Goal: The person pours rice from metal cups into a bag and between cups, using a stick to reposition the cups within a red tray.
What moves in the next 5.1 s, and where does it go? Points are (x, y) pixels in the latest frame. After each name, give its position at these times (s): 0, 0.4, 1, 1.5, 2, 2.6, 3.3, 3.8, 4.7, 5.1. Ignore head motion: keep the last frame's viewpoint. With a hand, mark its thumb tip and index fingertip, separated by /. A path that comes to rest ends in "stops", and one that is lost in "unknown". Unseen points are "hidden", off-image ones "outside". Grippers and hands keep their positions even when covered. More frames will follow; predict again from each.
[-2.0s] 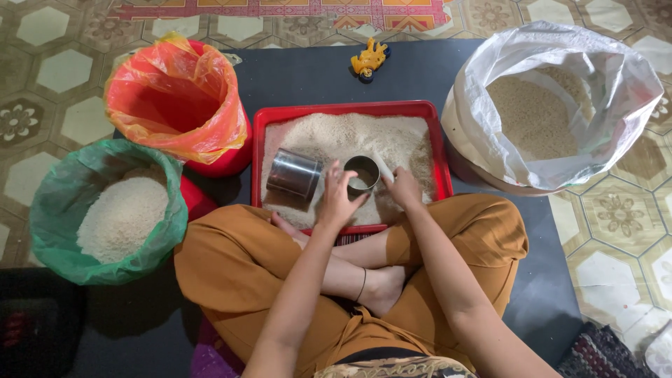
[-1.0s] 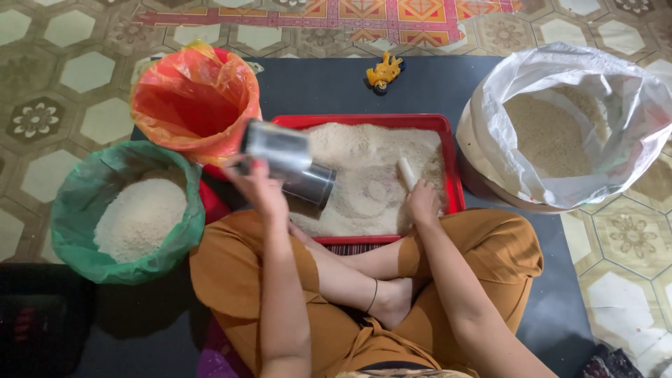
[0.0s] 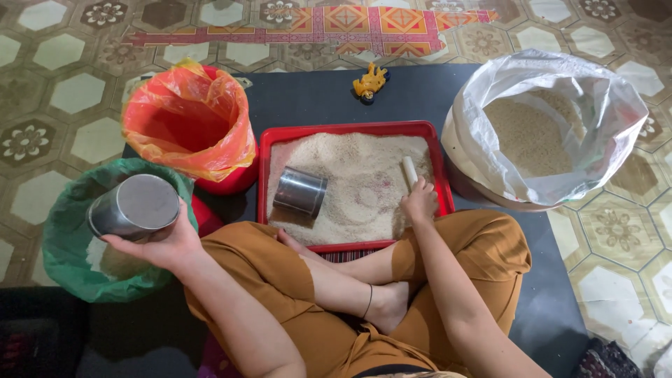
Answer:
narrow metal cup: (134, 208) (134, 212) (227, 189) (361, 195) (361, 211) (368, 188) (366, 195) (357, 194) (362, 199) (362, 199)
wide metal cup: (300, 193) (300, 193) (300, 193) (300, 193) (300, 193) (300, 186) (324, 189) (317, 167) (344, 170) (304, 182)
white stick: (411, 175) (411, 177) (409, 177) (412, 173) (411, 185) (411, 185) (411, 185) (411, 185) (407, 178) (397, 173)
left hand: (105, 235)/(116, 211) (105, 239)/(117, 212) (215, 179)/(175, 209) (370, 212)/(347, 202) (343, 203)/(327, 183) (327, 204)/(291, 174) (340, 205)/(311, 175) (313, 178)/(287, 178) (356, 196)/(337, 175) (330, 194)/(305, 180)
right hand: (408, 196)/(420, 179) (409, 196)/(422, 181) (403, 195)/(420, 179) (396, 183)/(403, 173) (353, 223)/(356, 221) (364, 206)/(363, 201) (373, 190)/(373, 185) (348, 212)/(351, 212) (397, 189)/(415, 179) (400, 186)/(408, 180)

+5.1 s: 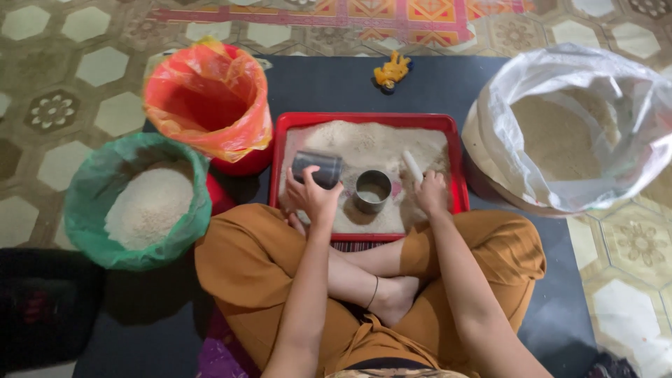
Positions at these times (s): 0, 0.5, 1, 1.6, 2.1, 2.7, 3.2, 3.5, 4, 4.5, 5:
narrow metal cup: (372, 190) (378, 187) (373, 195) (302, 165) (140, 190) (143, 192) (364, 172) (371, 194) (367, 201) (393, 187) (402, 169)
white stick: (414, 169) (377, 179) (403, 174) (403, 191) (403, 192) (409, 196) (409, 185) (405, 180) (416, 188) stops
left hand: (343, 185)/(319, 169) (369, 193)/(368, 188) (369, 214)/(368, 203) (322, 183)/(293, 174) (120, 212)/(130, 185) (104, 214)/(121, 198) (372, 188)/(358, 184) (376, 213)/(369, 205) (340, 191)/(317, 165) (346, 197)/(315, 161) (351, 193)/(320, 162)
right hand: (415, 183)/(424, 177) (388, 196)/(392, 181) (404, 182)/(415, 177) (404, 192)/(417, 180) (402, 193)/(415, 181) (423, 197)/(433, 180) (408, 197)/(411, 178) (395, 205)/(396, 184) (381, 221)/(374, 214) (398, 203)/(397, 200) (401, 184)/(400, 183)

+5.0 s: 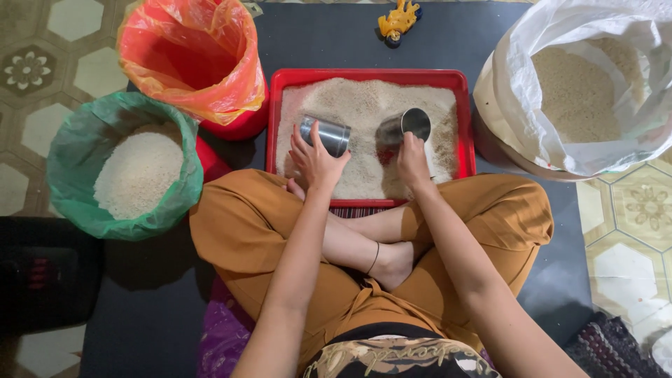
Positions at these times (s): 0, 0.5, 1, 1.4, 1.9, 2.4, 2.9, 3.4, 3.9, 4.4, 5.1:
narrow metal cup: (404, 128) (386, 130) (406, 127) (382, 143) (378, 144) (374, 146) (374, 146) (374, 146) (378, 147) (284, 104) (130, 162)
wide metal cup: (324, 136) (330, 136) (339, 127) (351, 120) (375, 124) (324, 112) (321, 133) (315, 138) stops
white stick: (419, 149) (419, 149) (419, 149) (419, 149) (419, 136) (415, 134) (388, 130) (378, 140) (411, 144) stops
left hand: (349, 155)/(316, 121) (355, 154)/(322, 121) (346, 132)/(304, 127) (367, 147)/(331, 111) (382, 158)/(384, 126) (348, 139)/(319, 106) (346, 148)/(321, 126) (346, 141)/(331, 121) (384, 169)/(369, 162) (305, 121)/(266, 118) (103, 189)/(116, 146)
right hand: (403, 145)/(402, 144) (393, 135)/(392, 141) (409, 137)/(406, 138) (368, 165)/(371, 164) (413, 149)/(417, 143) (415, 155)/(425, 144) (394, 150)/(402, 137) (389, 155)/(395, 145) (414, 160)/(425, 154) stops

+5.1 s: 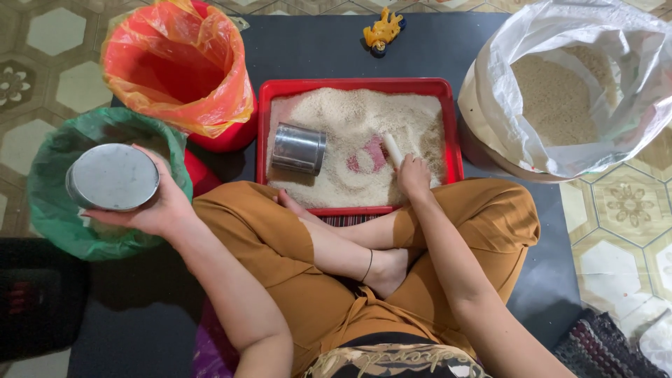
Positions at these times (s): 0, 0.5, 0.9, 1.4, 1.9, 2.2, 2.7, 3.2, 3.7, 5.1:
narrow metal cup: (112, 178) (171, 152) (354, 139) (347, 137) (346, 138) (353, 145) (368, 155) (399, 139) (379, 147) (373, 153)
wide metal cup: (298, 150) (298, 150) (298, 150) (298, 150) (298, 150) (298, 150) (298, 150) (312, 140) (332, 140) (350, 115)
white stick: (394, 151) (434, 135) (416, 137) (370, 166) (381, 155) (410, 136) (410, 133) (410, 133) (410, 133) (415, 136)
left hand: (85, 208)/(97, 163) (151, 182)/(141, 141) (365, 148)/(339, 144) (361, 151)/(339, 149) (359, 153)/(338, 152) (362, 162)/(348, 158) (339, 157)/(327, 129) (338, 157)/(308, 127) (354, 156)/(320, 132) (359, 149)/(359, 127)
right hand: (398, 165)/(409, 161) (429, 157)/(442, 140) (411, 159)/(420, 145) (364, 181)/(364, 162) (381, 165)/(381, 153) (406, 155)/(417, 147) (365, 172)/(370, 154) (390, 148)/(394, 153) (390, 145)/(389, 153) (404, 151)/(422, 150)

